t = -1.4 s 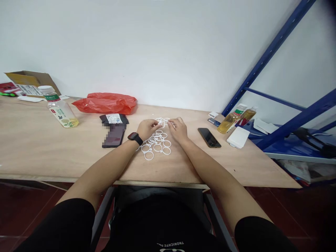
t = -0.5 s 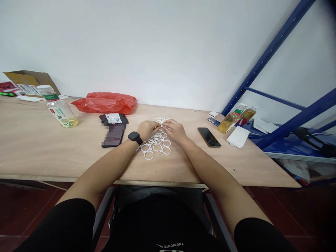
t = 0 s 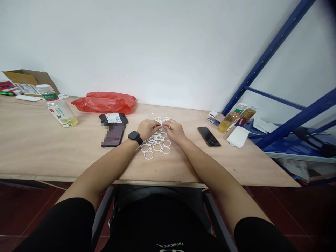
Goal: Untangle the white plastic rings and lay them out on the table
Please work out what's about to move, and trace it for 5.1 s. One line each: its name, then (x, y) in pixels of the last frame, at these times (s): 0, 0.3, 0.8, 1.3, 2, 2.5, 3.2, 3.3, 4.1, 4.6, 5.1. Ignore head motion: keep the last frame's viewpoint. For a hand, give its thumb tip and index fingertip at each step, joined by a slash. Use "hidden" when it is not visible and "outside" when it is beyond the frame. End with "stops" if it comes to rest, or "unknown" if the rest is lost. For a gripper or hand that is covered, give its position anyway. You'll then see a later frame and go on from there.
left hand: (162, 126)/(161, 126) (161, 126)/(160, 127) (165, 135)/(163, 132) (163, 130)/(164, 130) (159, 126)/(160, 126) (156, 131)/(156, 132) (158, 128)/(159, 124) (158, 127)/(158, 125) (159, 128)/(160, 125) (159, 126)/(161, 126) (157, 126)/(157, 127)
right hand: (163, 126)/(161, 125) (163, 125)/(160, 125) (172, 124)/(167, 121) (165, 125)/(164, 123) (165, 122)/(162, 122) (163, 127)/(161, 125) (160, 129)/(157, 127) (159, 128)/(158, 126) (160, 126)/(158, 125) (160, 127)/(160, 127) (166, 122)/(164, 120)

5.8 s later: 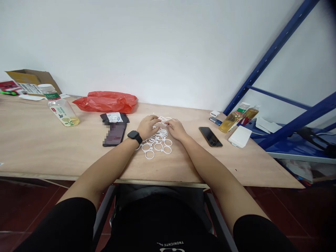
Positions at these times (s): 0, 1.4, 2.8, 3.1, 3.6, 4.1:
left hand: (159, 127)/(161, 122) (162, 126)/(162, 123) (162, 130)/(162, 130) (162, 129)/(161, 130) (159, 126)/(160, 125) (159, 126)/(160, 125)
right hand: (168, 125)/(163, 124) (163, 125)/(161, 123) (172, 125)/(169, 123) (171, 125)/(168, 120) (166, 126)/(165, 126) (160, 126)/(159, 127)

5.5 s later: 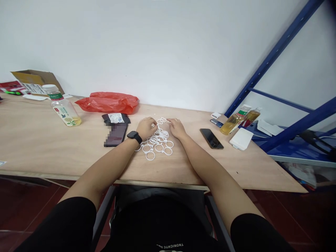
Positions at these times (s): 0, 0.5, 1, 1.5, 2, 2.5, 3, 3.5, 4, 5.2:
white plastic ring: hidden hidden (175, 128) (162, 126) (163, 127) (163, 126) (164, 127) (179, 131) (167, 126) (164, 128)
left hand: (156, 125)/(157, 125) (158, 132)/(159, 132) (160, 130)/(160, 131) (162, 127)/(160, 128) (162, 128)/(162, 126) (163, 127)/(163, 127) (162, 127)/(162, 127) (162, 131)/(159, 131) (164, 129)/(165, 124) (166, 127)/(164, 129)
right hand: (170, 123)/(166, 119) (166, 127)/(163, 125) (174, 129)/(174, 130) (163, 127)/(161, 127) (163, 128)/(162, 128) (164, 127)/(162, 127) (167, 124)/(165, 125) (185, 130)/(182, 126) (173, 127)/(171, 127) (165, 126)/(165, 127)

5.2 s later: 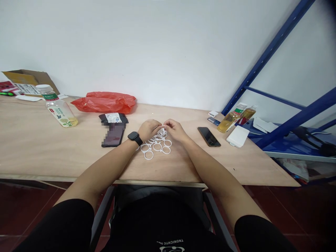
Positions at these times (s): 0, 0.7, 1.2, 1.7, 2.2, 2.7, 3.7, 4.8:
left hand: (163, 126)/(162, 128) (161, 135)/(158, 125) (166, 135)/(163, 127) (162, 138)/(163, 126) (160, 148)/(163, 129) (162, 146)/(163, 131) (154, 129)/(154, 129) (165, 129)/(164, 130)
right hand: (163, 125)/(163, 126) (169, 128)/(163, 125) (169, 132)/(163, 130) (176, 131)/(170, 128) (172, 131)/(168, 130) (171, 133)/(167, 131) (169, 133)/(166, 131) (167, 130)/(165, 130)

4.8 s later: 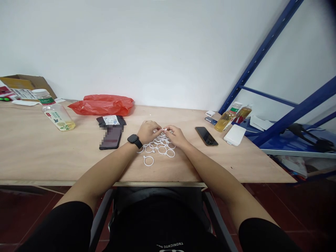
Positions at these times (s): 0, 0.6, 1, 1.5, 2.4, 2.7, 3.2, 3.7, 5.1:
white plastic ring: (163, 131) (165, 131) (152, 121) hidden hidden hidden hidden hidden hidden
left hand: (163, 130)/(161, 130) (166, 132)/(163, 133) (153, 122)/(151, 122) (154, 129)/(153, 127) (154, 129)/(154, 129) (156, 127)/(157, 125) (155, 129)/(158, 127) (154, 131)/(157, 130) (150, 126)/(154, 127)
right hand: (165, 130)/(162, 131) (169, 131)/(164, 133) (168, 129)/(166, 122) (167, 131)/(164, 129) (164, 132)/(161, 130) (164, 132)/(160, 130) (162, 133)/(158, 133) (164, 129)/(161, 127) (165, 128)/(159, 125)

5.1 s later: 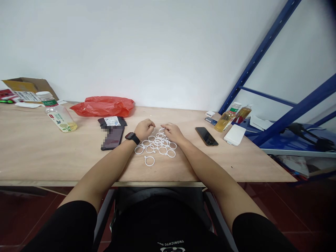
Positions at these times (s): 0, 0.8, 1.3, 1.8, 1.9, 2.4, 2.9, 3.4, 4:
left hand: (151, 126)/(154, 128) (150, 126)/(150, 126) (150, 135)/(150, 136) (150, 134)/(148, 134) (149, 134)/(148, 135) (150, 129)/(150, 127) (147, 125)/(151, 125) (149, 124)/(151, 121) (152, 127)/(153, 127)

